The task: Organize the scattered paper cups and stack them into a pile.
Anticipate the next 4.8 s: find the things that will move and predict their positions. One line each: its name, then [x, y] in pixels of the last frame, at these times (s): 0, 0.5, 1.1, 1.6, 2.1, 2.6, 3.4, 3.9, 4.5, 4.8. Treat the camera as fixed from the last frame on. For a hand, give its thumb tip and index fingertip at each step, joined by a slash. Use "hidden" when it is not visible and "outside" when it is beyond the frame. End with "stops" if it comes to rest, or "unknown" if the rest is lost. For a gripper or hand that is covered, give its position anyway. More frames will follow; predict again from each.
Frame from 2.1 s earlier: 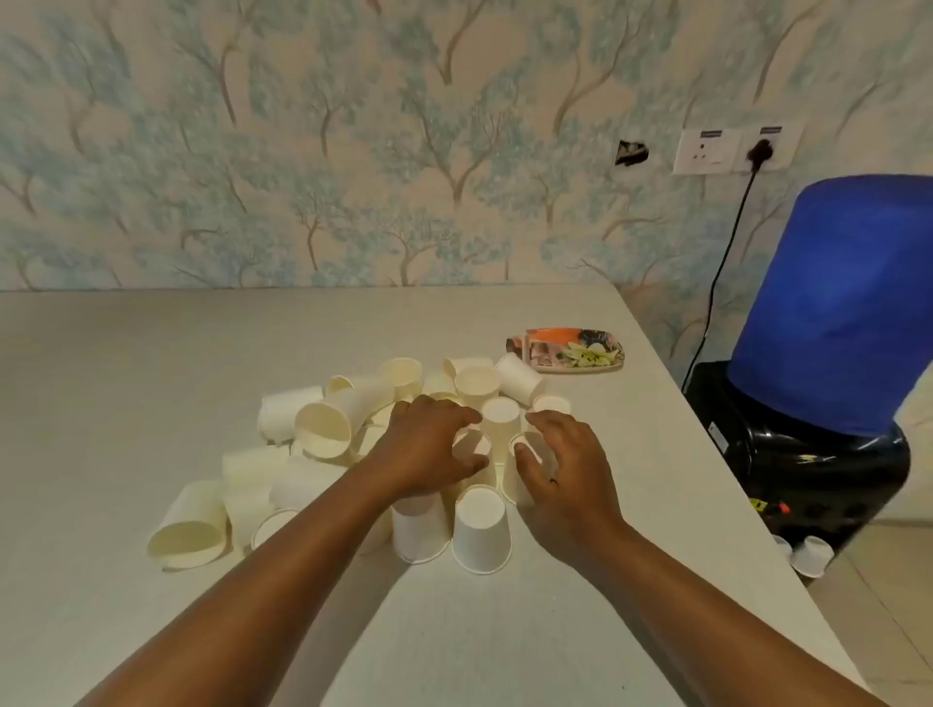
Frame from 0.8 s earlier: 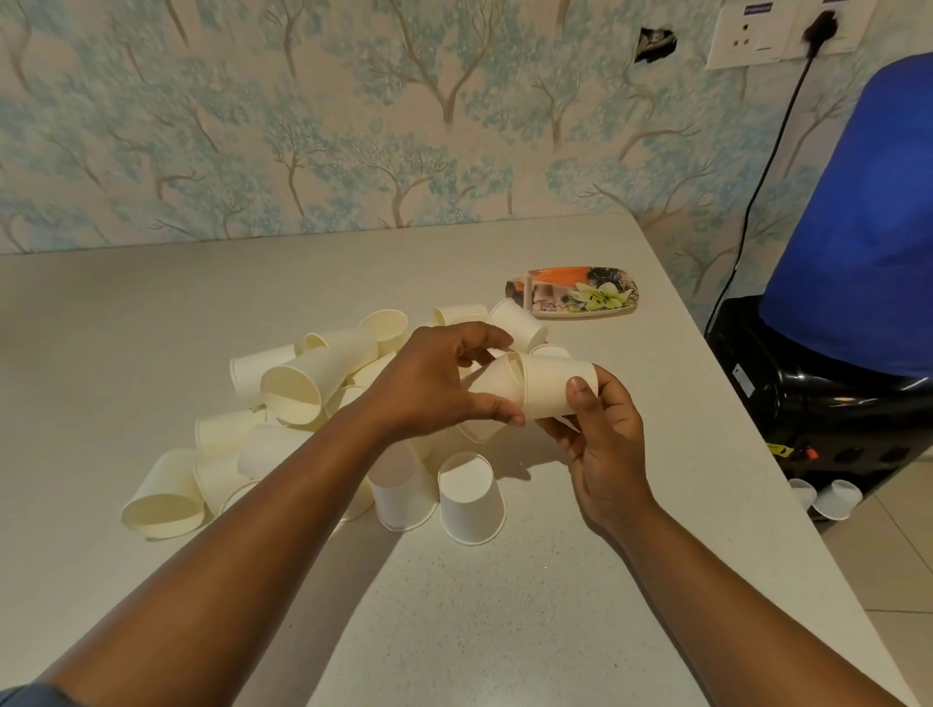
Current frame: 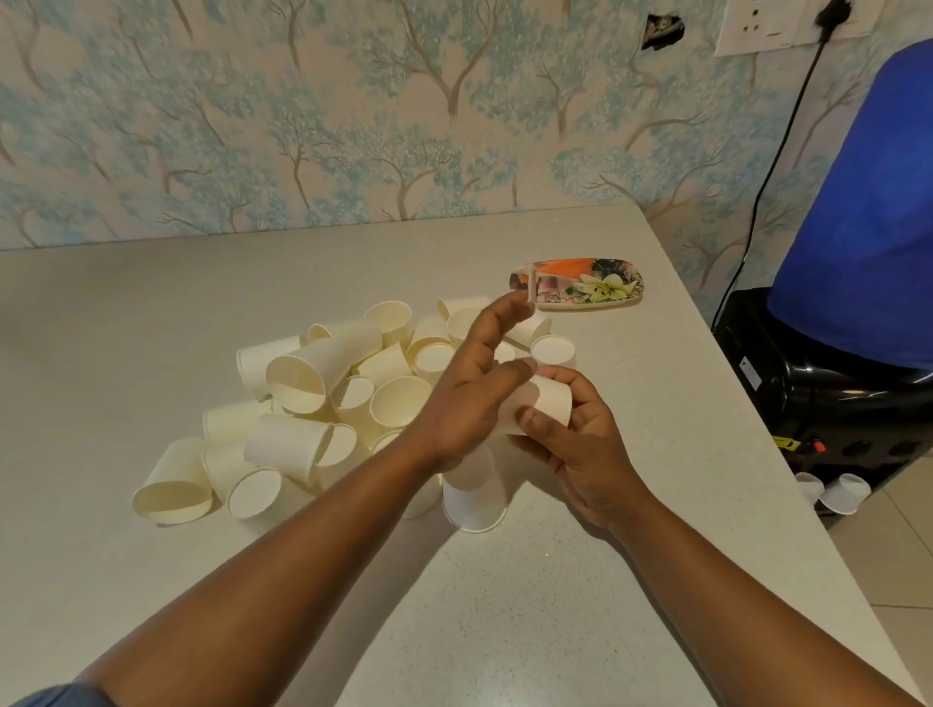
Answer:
stack of white paper cups: [536, 405] [558, 388] [562, 399] [550, 403] [538, 412] [535, 417] [548, 409] [539, 413] stops
white paper cup: [474, 496] [475, 488] [489, 398] [488, 405] hidden hidden hidden hidden hidden hidden
white paper cup: [401, 405] [401, 405] [401, 405] [401, 405] [401, 405] [410, 404] [473, 386] [491, 406] hidden hidden
white paper cup: [415, 488] [415, 488] [415, 488] [415, 488] [415, 488] [415, 488] [415, 488] [415, 488] [443, 446] [453, 424]
left hand: [525, 362]/[527, 295] [493, 500]/[506, 426] [514, 406]/[493, 344] [522, 448]/[509, 374] [542, 386]/[530, 342] [454, 405]/[420, 369] [480, 397]/[472, 330] [519, 434]/[503, 361] [444, 455]/[448, 386] [465, 424]/[452, 358]
right hand: [522, 404]/[528, 371] [567, 385]/[572, 356] [558, 393]/[568, 358] [544, 401]/[555, 359] [527, 404]/[521, 380] [544, 394]/[540, 381] [555, 384]/[553, 373] [543, 393]/[538, 377] [542, 396]/[544, 381] [538, 398]/[540, 381]

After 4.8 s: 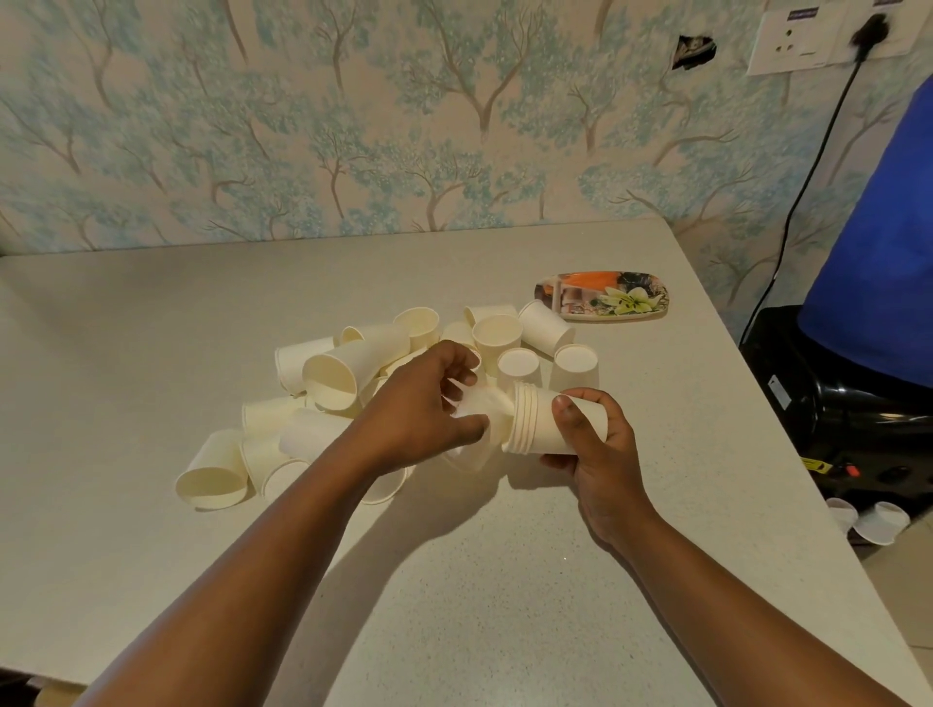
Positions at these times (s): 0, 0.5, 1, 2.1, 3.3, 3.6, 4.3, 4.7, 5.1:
stack of white paper cups: [557, 421] [543, 437] [545, 430] [519, 428] [485, 437] [504, 437] [480, 425] stops
white paper cup: [480, 423] [473, 452] [488, 432] hidden hidden hidden hidden hidden hidden
white paper cup: [574, 369] [574, 369] [574, 369] [574, 369] [527, 423] hidden hidden hidden hidden
white paper cup: [518, 370] [518, 370] [518, 370] [518, 370] [518, 370] [518, 370] [520, 369] [543, 386] hidden
left hand: [490, 425]/[479, 362] [485, 440]/[491, 391] [498, 422]/[501, 385] [510, 411]/[500, 394] [489, 411]/[483, 401] [501, 417]/[484, 401] [473, 415]/[455, 397] [474, 413]/[456, 397] [471, 408]/[461, 396]
right hand: [561, 403]/[564, 388] [536, 417]/[553, 401] [542, 411]/[559, 399] [598, 375]/[607, 340] [540, 399]/[550, 393] [523, 410]/[534, 397] [522, 379]/[541, 359] [574, 371]/[574, 360] [513, 404]/[516, 396]

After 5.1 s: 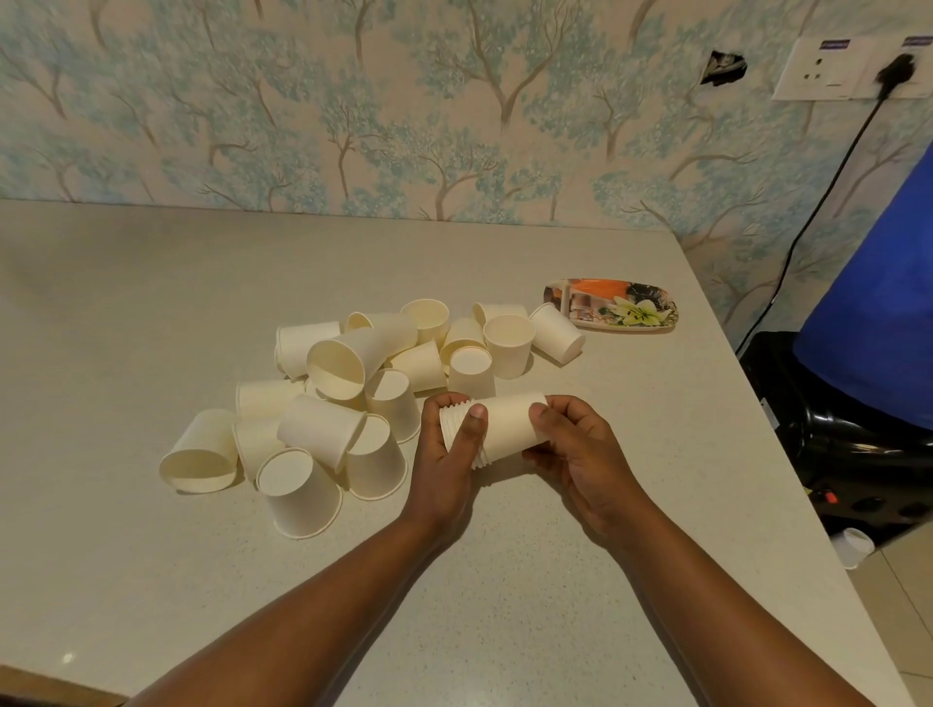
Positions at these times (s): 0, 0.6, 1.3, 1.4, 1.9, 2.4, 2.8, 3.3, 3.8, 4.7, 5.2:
stack of white paper cups: [496, 429] [479, 426] [480, 424] [481, 423] [497, 422] [528, 419] [526, 429] [526, 428] [526, 427] [527, 433] [525, 423]
white paper cup: [471, 372] [471, 372] [562, 380] [575, 375] hidden hidden hidden hidden hidden hidden hidden
white paper cup: [345, 364] [345, 364] [345, 364] [345, 364] [345, 364] [345, 364] [345, 364] [343, 354] [427, 334] [527, 413] hidden
white paper cup: [392, 404] [392, 404] [392, 404] [392, 404] [392, 404] [392, 404] [392, 404] [392, 404] [392, 404] [392, 404] [416, 409]
left hand: [484, 410]/[473, 396] [457, 412]/[446, 397] [459, 411]/[448, 398] [461, 408]/[450, 398] [487, 409]/[474, 396] [546, 464]/[507, 412] [551, 480]/[515, 408] [396, 371]/[353, 311] [441, 370]/[404, 305] [535, 443]/[511, 376] [424, 390]/[399, 379]
right hand: [529, 410]/[529, 401] [503, 384]/[491, 347] [591, 363]/[595, 374] [613, 359]/[616, 373] [550, 411]/[554, 423] [545, 420]/[583, 372] [505, 462]/[554, 377] [507, 459]/[558, 376] [508, 458]/[558, 376] [501, 466]/[557, 378] [501, 461]/[558, 377]

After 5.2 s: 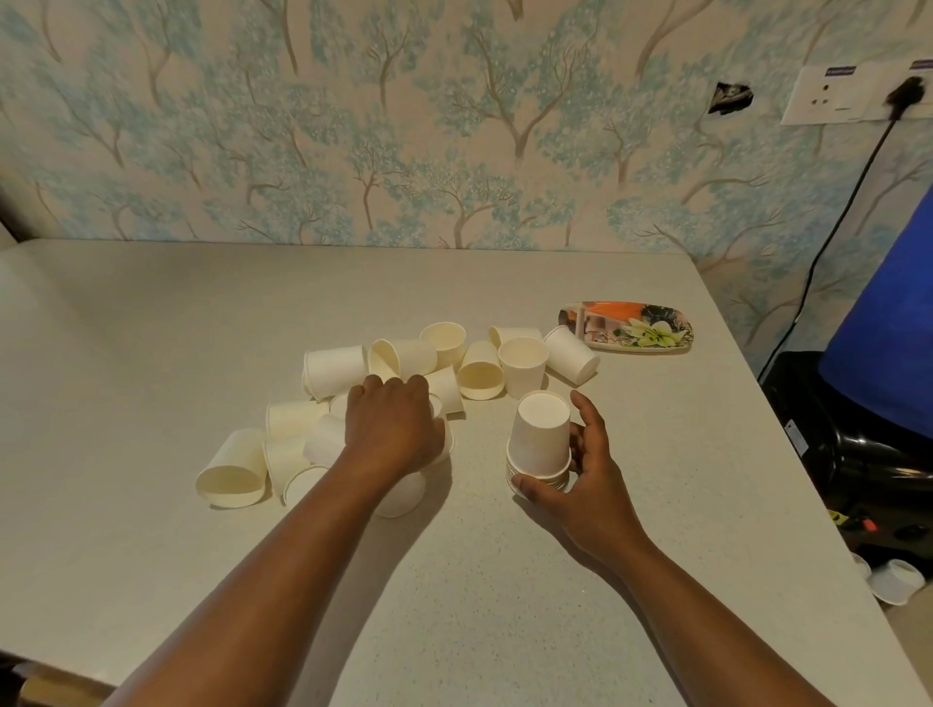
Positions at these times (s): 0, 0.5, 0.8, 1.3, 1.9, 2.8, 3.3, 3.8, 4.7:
stack of white paper cups: [539, 442] [540, 450] [544, 454] [547, 424] [648, 305] [596, 296] stops
white paper cup: [433, 427] [533, 369] [549, 425] hidden hidden hidden hidden hidden hidden
stack of white paper cups: [570, 354] [570, 354] [570, 354] [570, 354] [570, 354] [570, 354] [593, 358] [579, 365] [570, 412]
white paper cup: [522, 366] [522, 366] [522, 366] [522, 366] [522, 366] [522, 366] [528, 364] [562, 404] hidden
left hand: [441, 410]/[418, 399] [525, 362]/[510, 319] [560, 433]/[550, 378] [583, 443]/[531, 368] [572, 410]/[573, 422] [568, 408]/[571, 413] [535, 388]/[534, 370] [588, 427]/[560, 400] [494, 382]/[497, 350]
right hand: [516, 479]/[570, 396] [520, 482]/[577, 397] [518, 487]/[579, 398] [514, 472]/[585, 385] [609, 350]/[690, 273] [591, 319]/[617, 291] [589, 379]/[617, 342] [580, 388]/[605, 372] [552, 428]/[590, 384]

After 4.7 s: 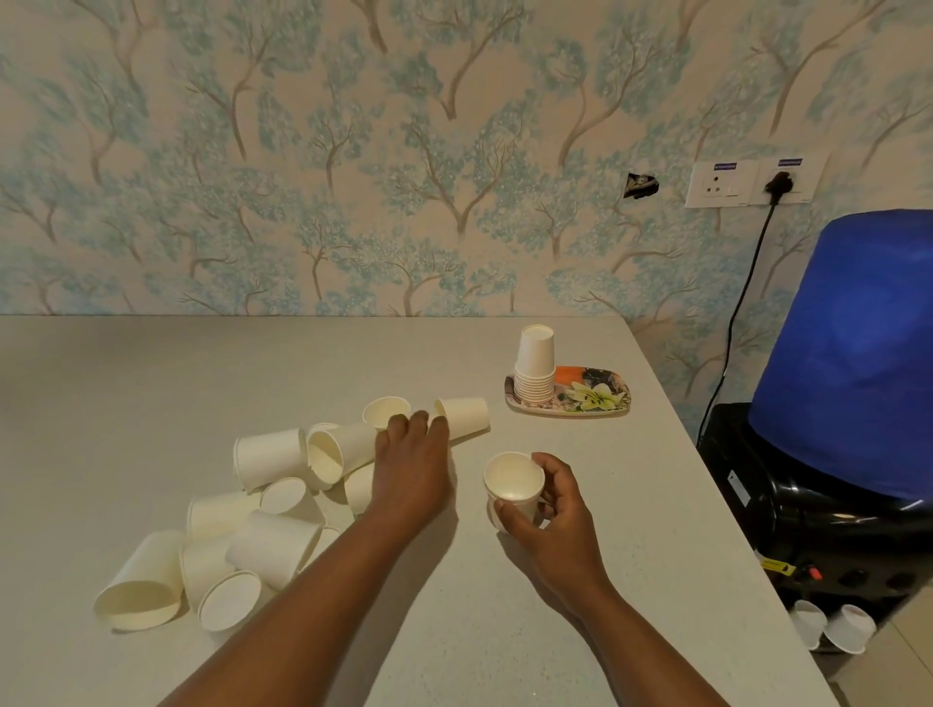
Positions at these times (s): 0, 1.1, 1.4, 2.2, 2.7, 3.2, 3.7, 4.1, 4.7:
stack of white paper cups: [513, 488] [499, 516] [512, 504] [509, 499] [508, 500] [506, 510] [504, 499] stops
white paper cup: [423, 442] [506, 475] hidden hidden hidden hidden hidden hidden hidden
white paper cup: [462, 417] [462, 417] [462, 417] [463, 444] [464, 463] [508, 477] hidden hidden hidden
white paper cup: [385, 415] [385, 415] [385, 415] [385, 415] [385, 415] [385, 415] [385, 415] [398, 415] [426, 414]
white paper cup: [343, 450] [343, 450] [343, 450] [343, 450] [343, 450] [343, 450] [343, 450] [363, 444] [391, 452]
left hand: [437, 459]/[439, 425] [492, 441]/[504, 436] [499, 444]/[510, 442] [490, 413]/[484, 383] [485, 436]/[478, 432] [551, 458]/[535, 437] [478, 408]/[466, 396] [421, 432]/[394, 403] [427, 412]/[420, 413]
right hand: [496, 507]/[530, 459] [485, 516]/[521, 452] [486, 515]/[518, 461] [485, 512]/[521, 455] [484, 518]/[518, 460] stops

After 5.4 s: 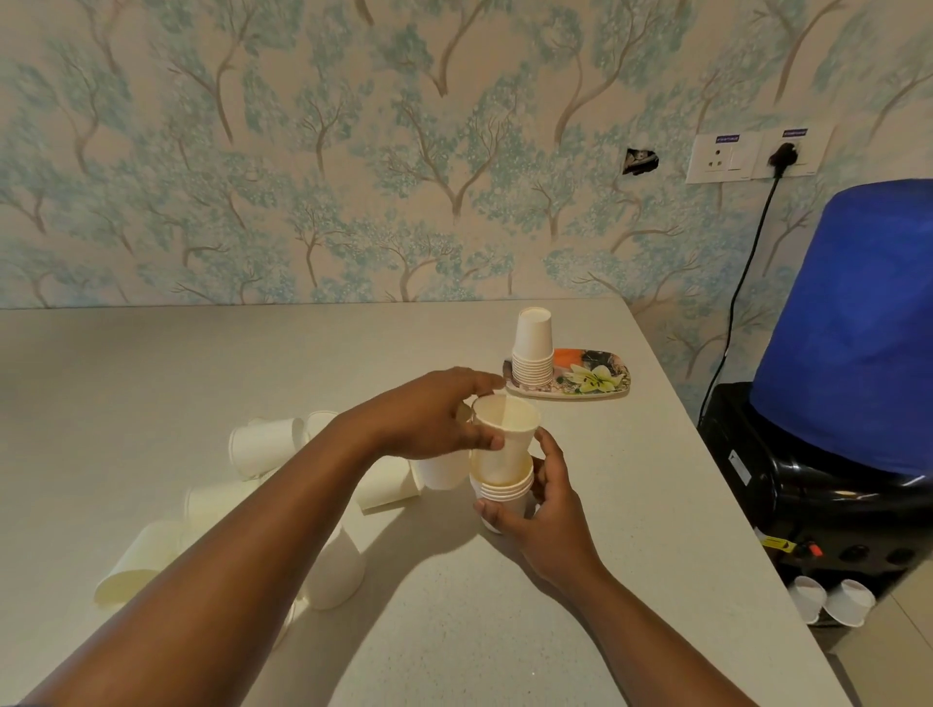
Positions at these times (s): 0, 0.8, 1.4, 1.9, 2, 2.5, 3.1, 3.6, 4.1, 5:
stack of white paper cups: [501, 496] [502, 491] [513, 492] [505, 478] [513, 472] [499, 474] [493, 491] [488, 494] [491, 494] [506, 484]
white paper cup: [440, 466] [506, 453] hidden hidden hidden hidden hidden hidden hidden hidden
white paper cup: [386, 483] [386, 483] [386, 483] [398, 485] [416, 485] [468, 502] hidden hidden hidden hidden
white paper cup: [334, 570] [334, 570] [334, 570] [334, 570] [334, 570] [334, 570] [334, 570] [310, 594] [399, 554] [405, 477]
left hand: [503, 434]/[505, 377] [552, 463]/[550, 402] [557, 455]/[537, 393] [411, 510]/[410, 453] [428, 509]/[429, 449] [501, 520]/[497, 449] [405, 550]/[424, 460] [313, 587]/[350, 511] [422, 542]/[431, 479] [416, 419]/[409, 399]
right hand: [478, 502]/[531, 428] [476, 510]/[525, 432] [485, 485]/[513, 431] [481, 501]/[515, 444] [489, 496]/[530, 438] [491, 489]/[515, 436] [468, 519]/[510, 441] [466, 520]/[507, 441] [468, 516]/[511, 440] [482, 504]/[525, 439]

